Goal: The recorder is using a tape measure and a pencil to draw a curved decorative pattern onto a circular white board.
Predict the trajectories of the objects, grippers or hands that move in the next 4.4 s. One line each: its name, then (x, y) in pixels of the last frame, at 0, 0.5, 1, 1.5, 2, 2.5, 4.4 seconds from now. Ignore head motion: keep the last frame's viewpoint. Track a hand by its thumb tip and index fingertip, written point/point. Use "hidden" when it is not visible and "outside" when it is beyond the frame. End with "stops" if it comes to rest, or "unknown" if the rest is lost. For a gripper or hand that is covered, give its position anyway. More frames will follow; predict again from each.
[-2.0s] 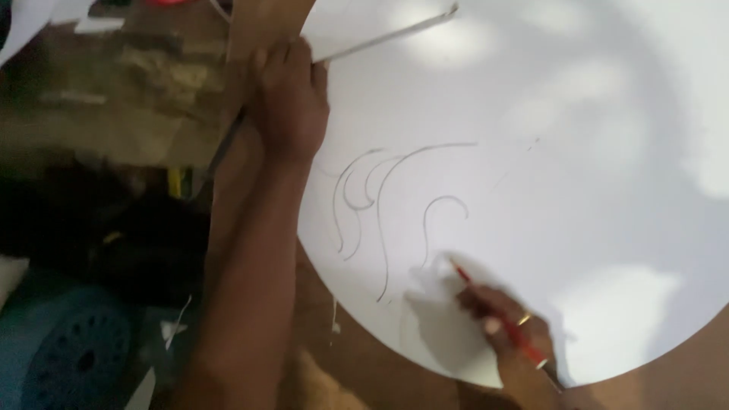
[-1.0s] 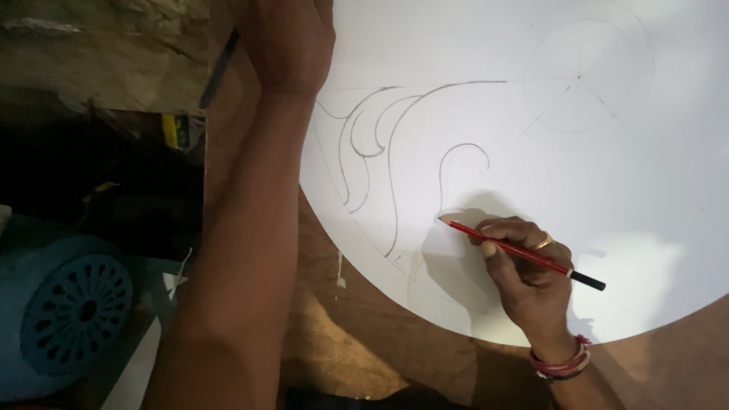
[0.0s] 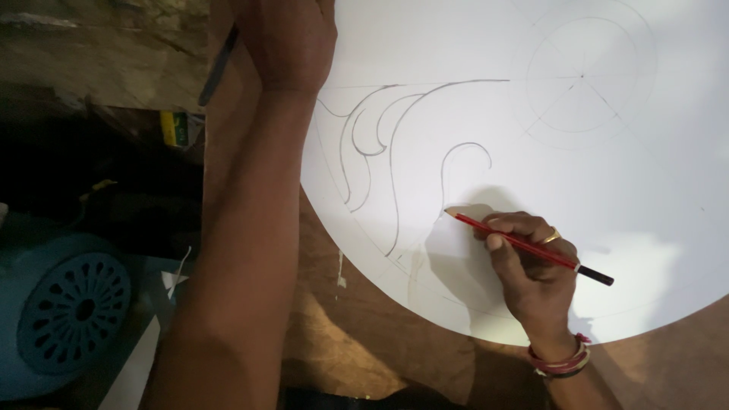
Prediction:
red pencil with black end: (529, 247) (532, 240) (530, 229) (531, 215) (532, 208) (537, 205) (548, 202)
left hand: outside outside outside outside outside outside/(310, 0) outside
right hand: (492, 237)/(492, 226) (497, 229)/(498, 220) (496, 218)/(496, 210) (495, 205)/(495, 197) (497, 198)/(498, 189) (502, 194)/(505, 185) (516, 186)/(519, 179)

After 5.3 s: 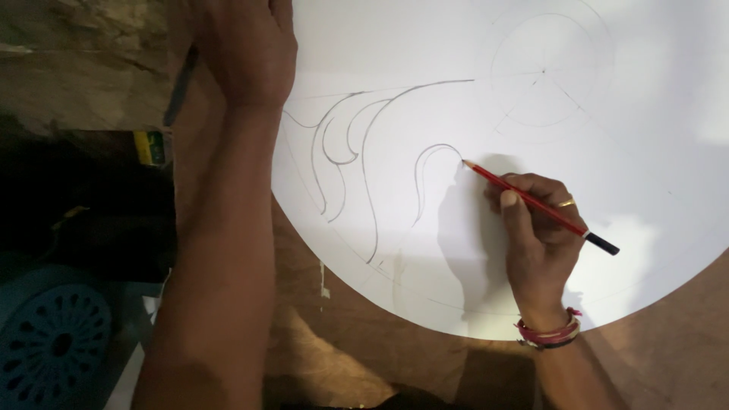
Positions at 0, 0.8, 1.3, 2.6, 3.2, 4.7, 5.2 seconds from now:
red pencil with black end: (540, 206) (540, 208) (533, 194) (509, 194) (518, 191) (506, 203) (514, 197)
left hand: outside outside outside/(265, 1) outside/(269, 5) outside/(259, 4) (256, 1)/(261, 14) (283, 0)/(271, 7)
right hand: (507, 193)/(513, 185) (508, 195)/(513, 185) (501, 181)/(504, 172) (476, 185)/(475, 174) (486, 178)/(489, 167) (471, 195)/(471, 186) (481, 186)/(482, 177)

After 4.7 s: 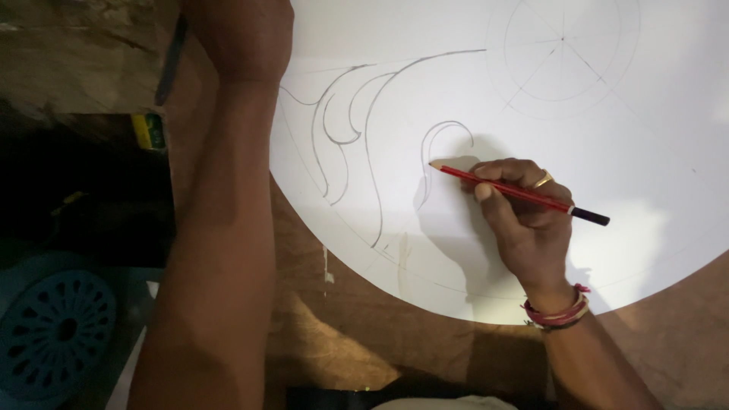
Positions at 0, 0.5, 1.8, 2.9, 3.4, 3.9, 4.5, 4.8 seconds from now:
blue tape measure with black strap: (173, 59) (187, 70) (182, 70) (179, 64) stops
right hand: (482, 184)/(482, 174) (492, 175)/(494, 165) (492, 169)/(494, 158) (487, 172)/(484, 162) (485, 179)/(483, 169) (489, 181)/(486, 172) (486, 186)/(484, 175) (487, 190)/(483, 180)

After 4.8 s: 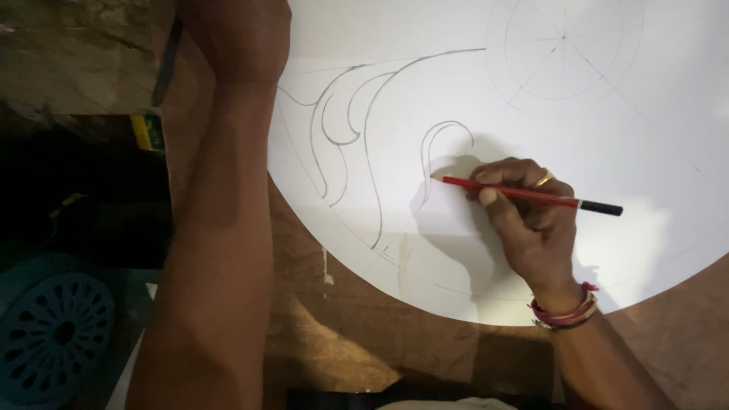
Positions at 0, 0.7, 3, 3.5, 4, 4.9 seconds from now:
blue tape measure with black strap: (169, 60) (173, 52) hidden (185, 71) outside outside
left hand: outside outside/(260, 8) unknown
right hand: (486, 188)/(482, 179) (490, 194)/(488, 183) (487, 198)/(485, 187) (488, 197)/(486, 185) (485, 186)/(483, 176) (494, 177)/(493, 165)

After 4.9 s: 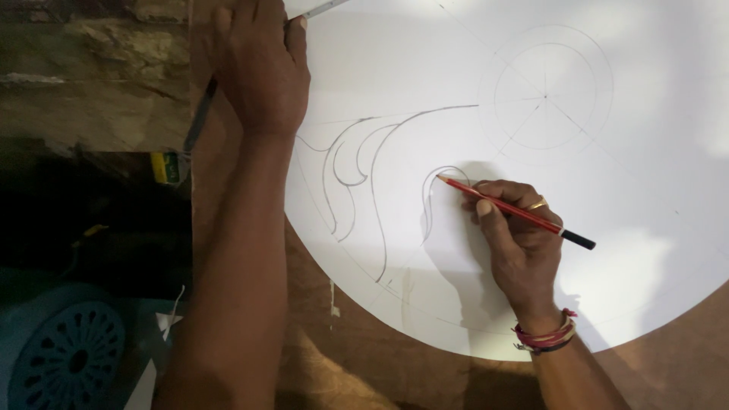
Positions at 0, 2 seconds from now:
blue tape measure with black strap: (273, 34) (337, 118)
left hand: (298, 22)/(286, 13) (360, 105)/(345, 106)

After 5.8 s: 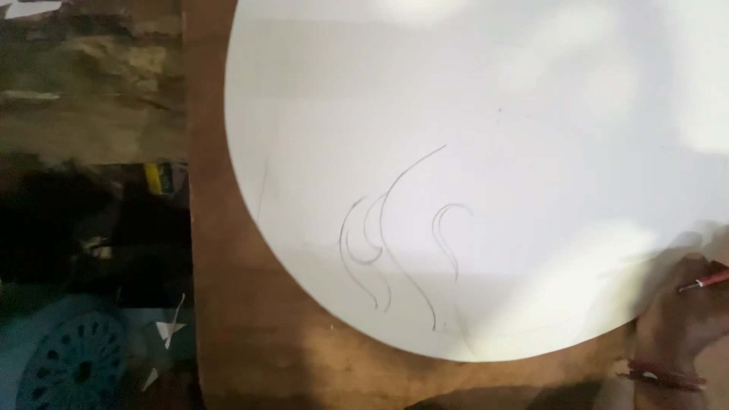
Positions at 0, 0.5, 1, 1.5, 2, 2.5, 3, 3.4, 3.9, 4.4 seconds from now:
red pencil with black end: hidden (727, 303) outside outside (503, 403) stops
circular white board: hidden (475, 178) (451, 195) stops
oval eraser with printed text: hidden hidden (377, 314) (381, 321) (451, 360) (584, 332) (579, 348) (602, 347) (599, 340) (603, 338)

